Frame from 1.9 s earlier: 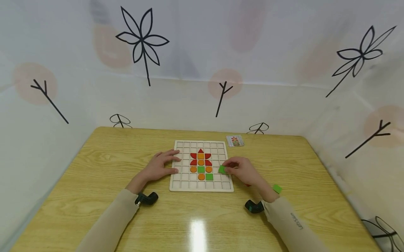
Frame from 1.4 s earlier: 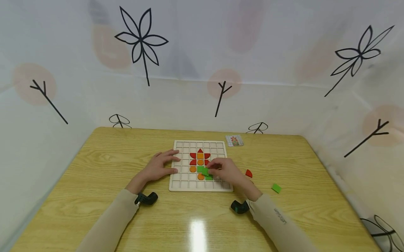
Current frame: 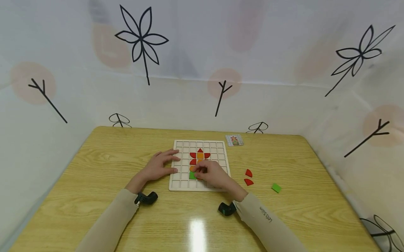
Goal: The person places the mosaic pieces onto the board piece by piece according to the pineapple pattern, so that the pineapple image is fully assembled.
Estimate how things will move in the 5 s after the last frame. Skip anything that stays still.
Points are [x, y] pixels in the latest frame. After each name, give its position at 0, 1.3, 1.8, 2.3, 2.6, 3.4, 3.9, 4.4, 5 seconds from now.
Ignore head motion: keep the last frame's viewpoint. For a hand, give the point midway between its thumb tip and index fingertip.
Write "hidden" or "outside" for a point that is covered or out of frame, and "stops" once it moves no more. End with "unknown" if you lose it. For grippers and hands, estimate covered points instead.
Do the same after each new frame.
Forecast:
green square mosaic tile: [276, 188] [276, 188] [276, 188] [276, 188] [274, 186] [274, 183] [273, 178] [255, 172] [221, 172]
right hand: [199, 175] [219, 167] [267, 169] [280, 183] [279, 184] [277, 185] [279, 178] [263, 172] [228, 172]

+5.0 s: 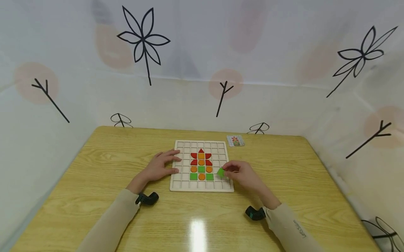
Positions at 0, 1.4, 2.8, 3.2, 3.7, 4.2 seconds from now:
green square mosaic tile: [222, 173] [202, 184] stops
right hand: [229, 173] [208, 183] [257, 168] [256, 172] stops

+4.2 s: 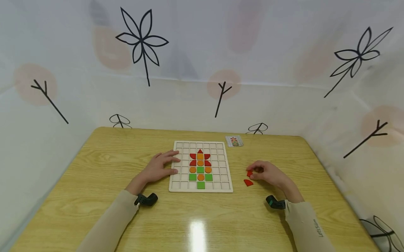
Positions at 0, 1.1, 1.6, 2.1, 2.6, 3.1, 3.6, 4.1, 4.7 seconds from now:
red quarter-circle mosaic tile: [249, 173] [221, 177] [211, 184] stops
right hand: [255, 174] [227, 178] [216, 184] [215, 185] [215, 185] [221, 181] [250, 176] [253, 183] [252, 184]

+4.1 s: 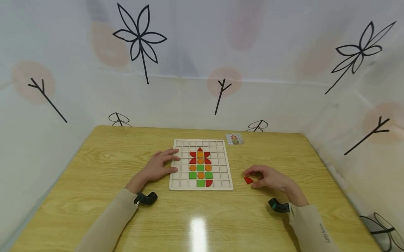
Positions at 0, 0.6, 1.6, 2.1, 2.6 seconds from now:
red quarter-circle mosaic tile: [249, 181] [248, 181] [229, 176] [207, 177] [193, 182]
right hand: [254, 181] [252, 182] [235, 176] [210, 176] [197, 179]

